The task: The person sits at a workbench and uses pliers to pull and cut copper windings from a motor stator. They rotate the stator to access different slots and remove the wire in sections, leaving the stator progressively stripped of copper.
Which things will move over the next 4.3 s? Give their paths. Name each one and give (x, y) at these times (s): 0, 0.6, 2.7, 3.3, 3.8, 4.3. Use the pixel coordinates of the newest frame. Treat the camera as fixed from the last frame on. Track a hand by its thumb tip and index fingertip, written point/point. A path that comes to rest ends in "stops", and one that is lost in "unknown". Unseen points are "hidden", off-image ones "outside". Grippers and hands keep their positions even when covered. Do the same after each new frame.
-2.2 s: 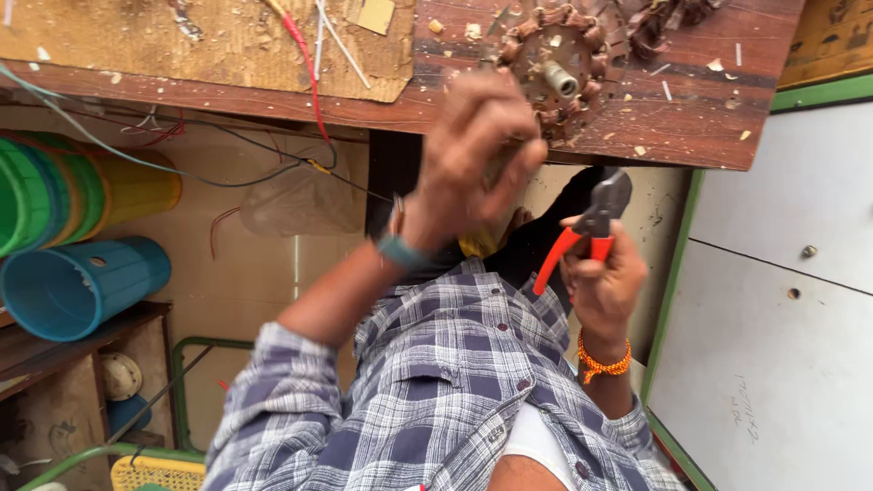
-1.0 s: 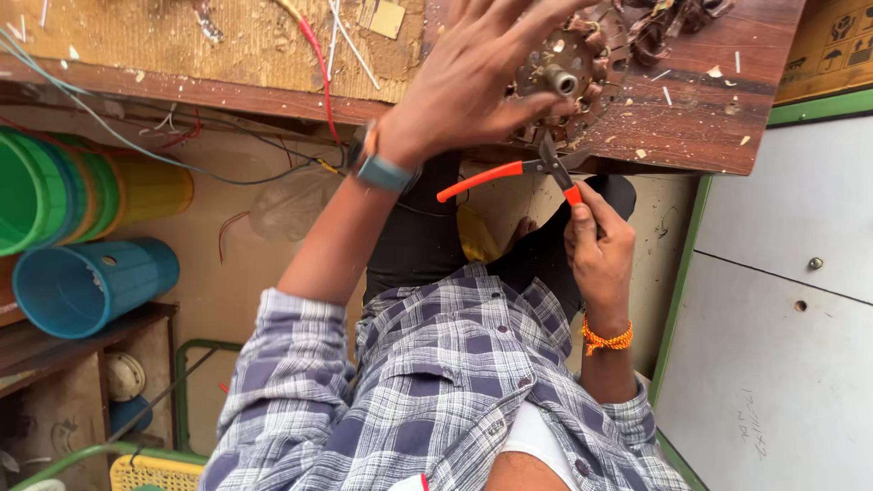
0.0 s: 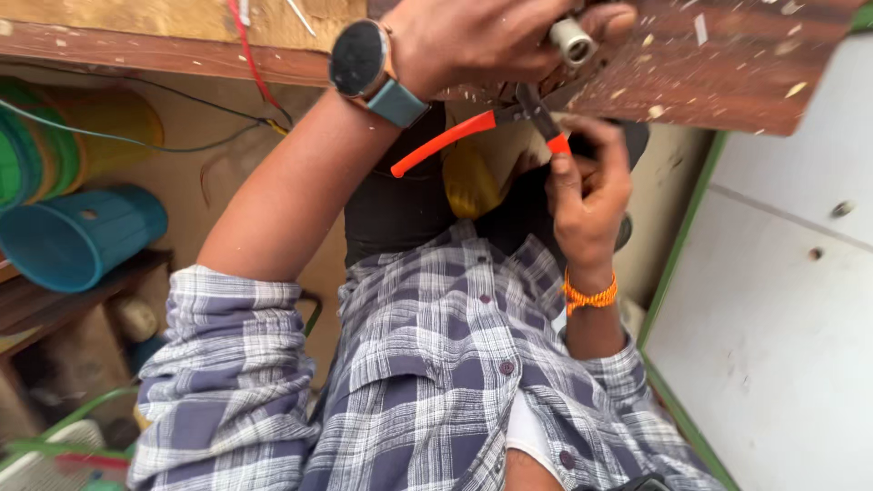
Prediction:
orange-handled cutting pliers: (529, 119) (524, 122) (546, 192) (623, 160) (587, 148) (538, 145)
round motor stator with shaft: (552, 30) (509, 19) (546, 27) (527, 11) stops
left hand: (576, 35)/(597, 3) (464, 94)/(432, 53) (627, 62)/outside (511, 191)/(560, 188) (551, 190)/(570, 177) (537, 100)/outside
right hand: (560, 153)/(570, 133) (561, 173)/(546, 131) (524, 213)/(520, 196) (635, 229)/(644, 182) (605, 180)/(615, 140) (570, 180)/(571, 153)

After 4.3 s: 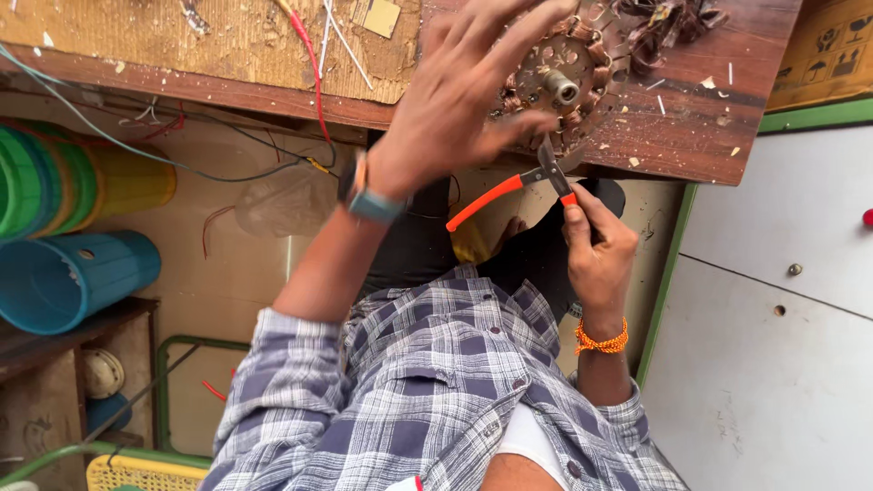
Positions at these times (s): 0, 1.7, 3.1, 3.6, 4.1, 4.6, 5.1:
orange-handled cutting pliers: (544, 177) (537, 174) (527, 176) (527, 176) (538, 180) (535, 178) (508, 186)
round motor stator with shaft: (554, 76) (549, 76) (567, 75) (554, 74) (547, 81) (562, 89) (557, 107)
left hand: (552, 129)/(546, 19) (575, 101)/(572, 32) (597, 123)/outside (599, 70)/(617, 24) (598, 75)/(612, 9) (614, 87)/(614, 53) (578, 108)/(624, 66)
right hand: (570, 206)/(570, 186) (572, 198)/(555, 182) (505, 202)/(491, 200) (505, 225)/(495, 214) (554, 221)/(556, 186) (547, 214)/(543, 183) (499, 210)/(485, 202)

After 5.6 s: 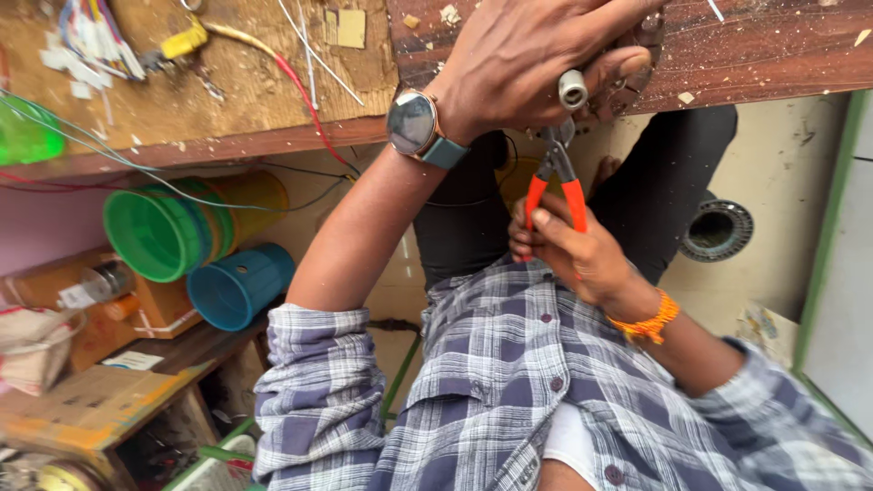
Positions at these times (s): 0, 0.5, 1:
orange-handled cutting pliers: (555, 169) (557, 181) (733, 219)
round motor stator with shaft: (608, 45) (625, 26) outside
right hand: (535, 214)/(527, 223) (608, 206)/(622, 169) (721, 229)/(721, 218)

